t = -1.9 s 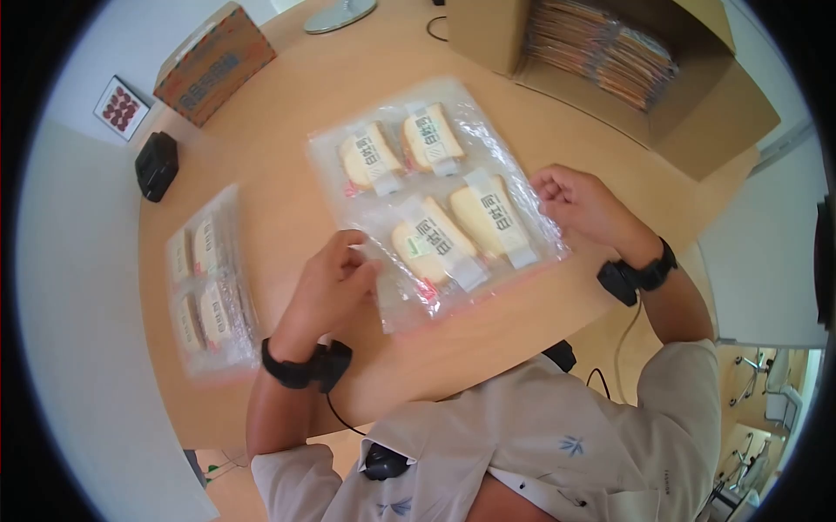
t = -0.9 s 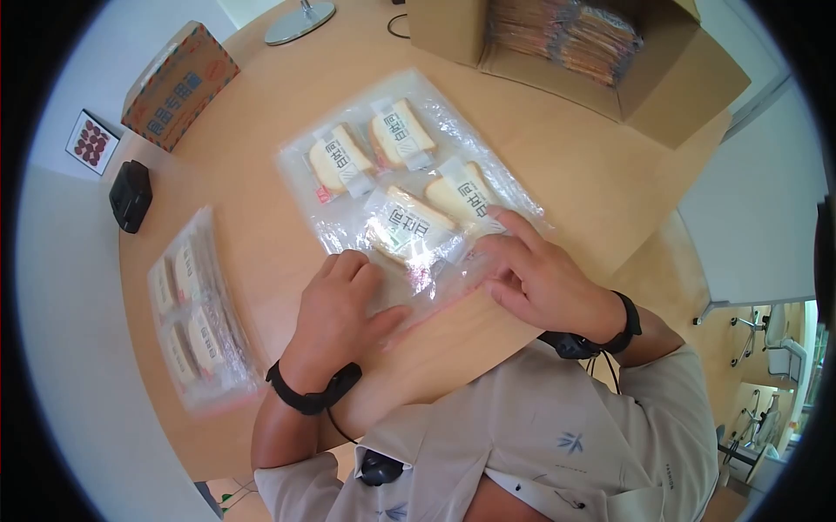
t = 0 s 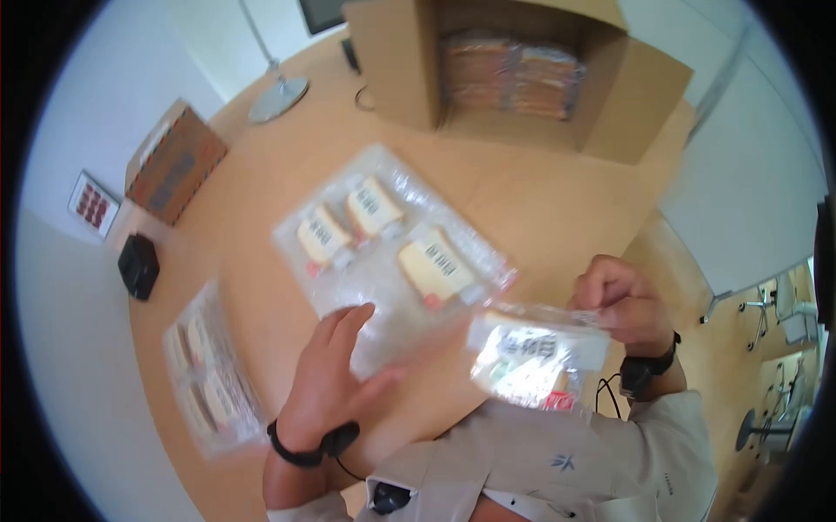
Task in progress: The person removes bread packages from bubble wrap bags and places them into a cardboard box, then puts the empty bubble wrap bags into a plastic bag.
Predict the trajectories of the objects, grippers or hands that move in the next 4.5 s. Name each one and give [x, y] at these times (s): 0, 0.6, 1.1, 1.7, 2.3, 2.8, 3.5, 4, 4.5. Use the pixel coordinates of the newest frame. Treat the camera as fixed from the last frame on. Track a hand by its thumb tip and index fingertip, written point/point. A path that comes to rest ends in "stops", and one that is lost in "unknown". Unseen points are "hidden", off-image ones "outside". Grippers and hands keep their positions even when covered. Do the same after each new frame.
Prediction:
wrapped bread slice with green mark: [533, 360] [451, 247] [586, 44] [567, 46] [562, 47] [559, 43] hidden hidden hidden
wrapped bread slice: [438, 266] [438, 266] [438, 266] [438, 266] [438, 266] [438, 266] [438, 266] [438, 266] [463, 304]
left hand: [394, 366]/[371, 312] [409, 260]/[404, 227] [406, 269]/[416, 259] [429, 282]/[435, 274] [433, 289]/[439, 283] [435, 290]/[439, 285] [431, 327]/[422, 269] [406, 289]/[406, 276] [413, 297]/[409, 294]
right hand: [605, 312]/[600, 298] [483, 301]/[460, 291] [571, 61]/[562, 75] [556, 53]/[552, 58] [551, 49]/[537, 58] [545, 59]/[548, 53] [538, 232]/[532, 224] [475, 337]/[462, 327] [495, 342]/[488, 330]

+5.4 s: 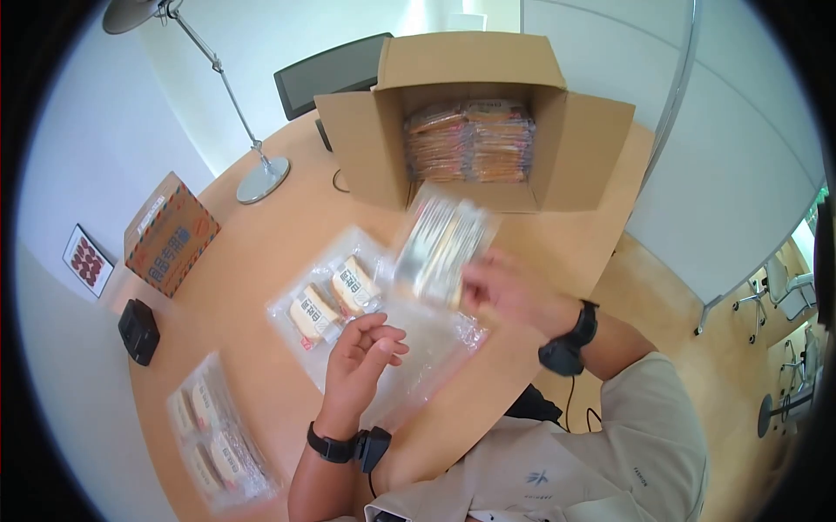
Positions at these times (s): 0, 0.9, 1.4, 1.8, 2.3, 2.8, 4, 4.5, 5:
wrapped bread slice: [441, 248] [503, 111] hidden hidden hidden hidden hidden hidden hidden
wrapped bread slice: [313, 313] [313, 313] [313, 313] [313, 313] [313, 313] [313, 313] [315, 314] [480, 382] [417, 304]
clear bubble wrap bag with pink strip: [379, 329] [379, 329] [379, 329] [378, 334] [376, 340] [363, 336] [373, 332] stops
left hand: [388, 340]/[391, 323] [419, 358]/[420, 350] [389, 395]/[369, 366] [384, 384]/[373, 376] [375, 374]/[365, 377] [361, 368]/[355, 365] [275, 305]/[279, 304] [287, 310]/[277, 303] [374, 325]/[380, 295]
right hand: [464, 264]/[454, 271] [493, 114]/[491, 127] [482, 154]/[474, 156] [492, 398]/[481, 391] [444, 398]/[431, 388] [341, 362]/[321, 335] [341, 343]/[342, 339] [532, 357]/[519, 354] [485, 294]/[473, 265]

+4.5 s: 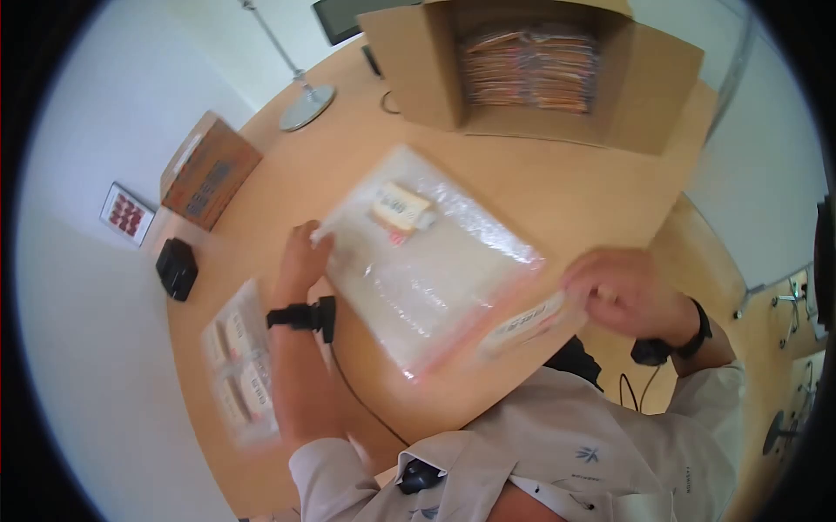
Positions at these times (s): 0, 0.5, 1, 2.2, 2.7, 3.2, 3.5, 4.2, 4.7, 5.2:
wrapped bread slice: [525, 324] [462, 227] [555, 64] [550, 35] [547, 33] [545, 30] [546, 31] hidden hidden hidden
left hand: [325, 233]/[315, 227] [412, 246]/[422, 214] [401, 226]/[413, 221] [435, 245]/[441, 240] [440, 251]/[441, 244] [438, 252]/[439, 245] [439, 252]/[439, 245] [447, 260]/[439, 242] [438, 281]/[436, 266] [421, 238]/[420, 236]
right hand: [585, 303]/[572, 297] [542, 222]/[530, 187] [555, 76]/[545, 85] [526, 51]/[529, 36] [520, 43]/[528, 33] [532, 42]/[528, 34] [525, 51]/[521, 38] [501, 41]/[507, 28] [502, 54]/[499, 37] [459, 322]/[439, 299]

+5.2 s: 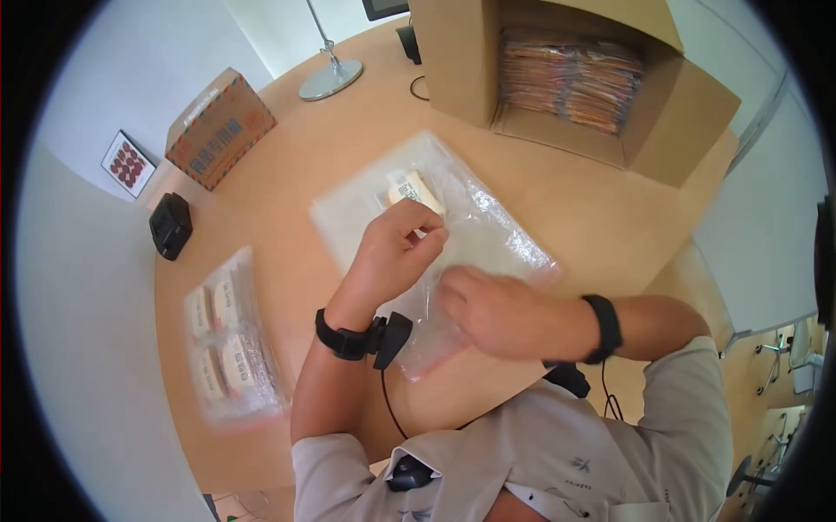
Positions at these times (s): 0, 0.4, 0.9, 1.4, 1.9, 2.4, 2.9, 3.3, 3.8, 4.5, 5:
wrapped bread slice: [414, 196] [411, 195] [498, 314] [610, 142] [548, 35] [538, 38] hidden hidden hidden hidden hidden
clear bubble wrap bag with pink strip: [434, 252] [424, 253] [435, 248] [433, 247] [433, 247] [433, 247] [433, 248] [440, 251] [446, 255] [428, 273] [428, 273]
left hand: [440, 233]/[438, 230] [368, 213]/[360, 195] [373, 246]/[359, 227] [381, 247]/[361, 229] [379, 246]/[358, 226] [378, 244]/[359, 226] [388, 246]/[365, 215] [377, 205]/[355, 179] [388, 184]/[373, 176] [199, 411]/[206, 416] [200, 407]/[203, 416]
right hand: [466, 326]/[448, 299] [435, 268]/[431, 233] [545, 377]/[525, 336] [662, 156]/[654, 141] [581, 15]/[577, 8] [566, 37]/[573, 38] [505, 253]/[491, 215] [515, 262]/[508, 221] [534, 278]/[525, 231] [244, 293]/[254, 294] [234, 296]/[239, 297]

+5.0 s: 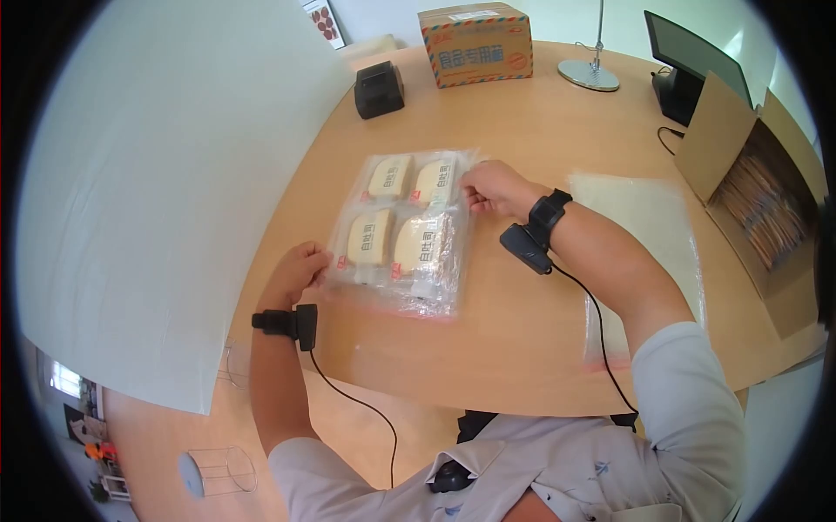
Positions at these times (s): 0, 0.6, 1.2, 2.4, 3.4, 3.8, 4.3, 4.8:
clear bubble wrap bag with pink strip: [400, 230] [505, 211] [624, 272] [623, 271] [640, 268] stops
wrapped bread slice: [368, 239] [488, 210] [644, 303] [654, 296] [640, 284] [641, 379] [788, 224] [765, 163]
wrapped bread slice: [422, 244] [569, 219] [679, 301] stops
wrapped bread slice: [389, 177] [493, 141] [611, 220] [617, 212] stops
wrapped bread slice with green mark: [436, 180] [564, 142] [658, 230] stops
left hand: [327, 254]/[322, 265] [408, 219]/[411, 230] [580, 314]/[575, 314] [624, 329]/[644, 301] [639, 297]/[629, 289] [623, 295]/[610, 282] [610, 303]/[615, 282] [613, 298]/[617, 279]
right hand: [459, 183]/[462, 186] [603, 123]/[606, 132] [699, 226]/[699, 236] [704, 261]/[700, 273] [627, 351]/[638, 303] [647, 431]/[648, 390] [799, 240]/[797, 238] [777, 164]/[779, 163]

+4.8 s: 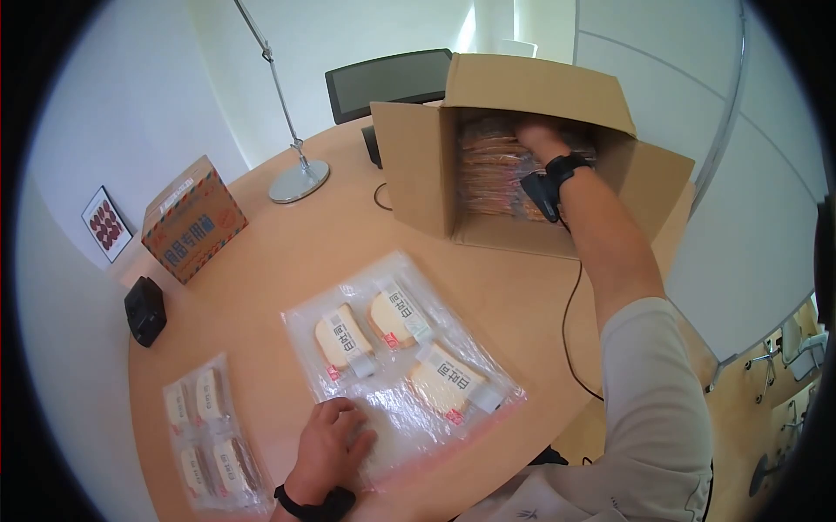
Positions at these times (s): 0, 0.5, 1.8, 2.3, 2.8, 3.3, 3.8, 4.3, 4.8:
wrapped bread slice: [447, 382] [447, 382] [505, 451] [470, 462] [558, 245] [565, 148] [568, 145] hidden hidden
left hand: [370, 436]/[361, 418] [369, 448]/[359, 426] [398, 452]/[391, 433] [425, 452]/[434, 419] [396, 377]/[407, 363] [416, 393]/[424, 389] [416, 390]/[422, 386] [409, 392]/[406, 379] [349, 405]/[336, 391]
right hand: [512, 120]/[516, 115] [513, 227]/[511, 220] [534, 479]/[516, 470] [526, 470]/[507, 471] [544, 275]/[535, 282] [553, 152]/[546, 153] [540, 191]/[548, 176] [555, 162]/[559, 165] [475, 469]/[454, 463]

